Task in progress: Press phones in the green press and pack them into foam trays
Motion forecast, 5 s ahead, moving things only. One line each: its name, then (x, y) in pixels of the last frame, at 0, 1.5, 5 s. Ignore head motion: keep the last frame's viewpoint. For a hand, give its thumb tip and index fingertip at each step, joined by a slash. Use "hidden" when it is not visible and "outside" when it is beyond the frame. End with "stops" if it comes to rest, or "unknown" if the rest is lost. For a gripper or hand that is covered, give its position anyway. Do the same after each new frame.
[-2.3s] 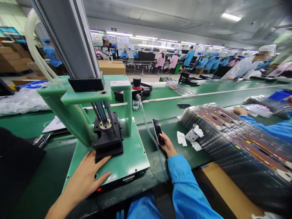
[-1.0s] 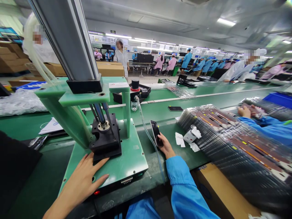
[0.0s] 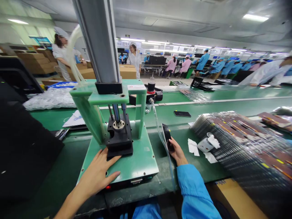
left hand: (117, 171)/(120, 155) (112, 158)/(115, 151) unknown

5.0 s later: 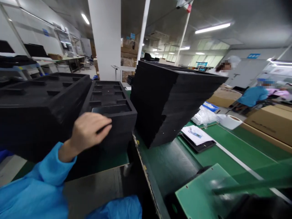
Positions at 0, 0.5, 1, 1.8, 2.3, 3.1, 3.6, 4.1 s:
left hand: (112, 129)/(112, 126) (173, 180)/(171, 184) (167, 182)/(170, 183) (169, 183)/(171, 187) stops

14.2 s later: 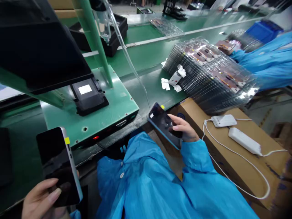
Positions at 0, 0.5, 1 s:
black smartphone with yellow tab: (165, 125) (90, 96) (89, 99)
right hand: (174, 129)/(164, 117) (89, 95)/(88, 91) (86, 94)/(96, 96)

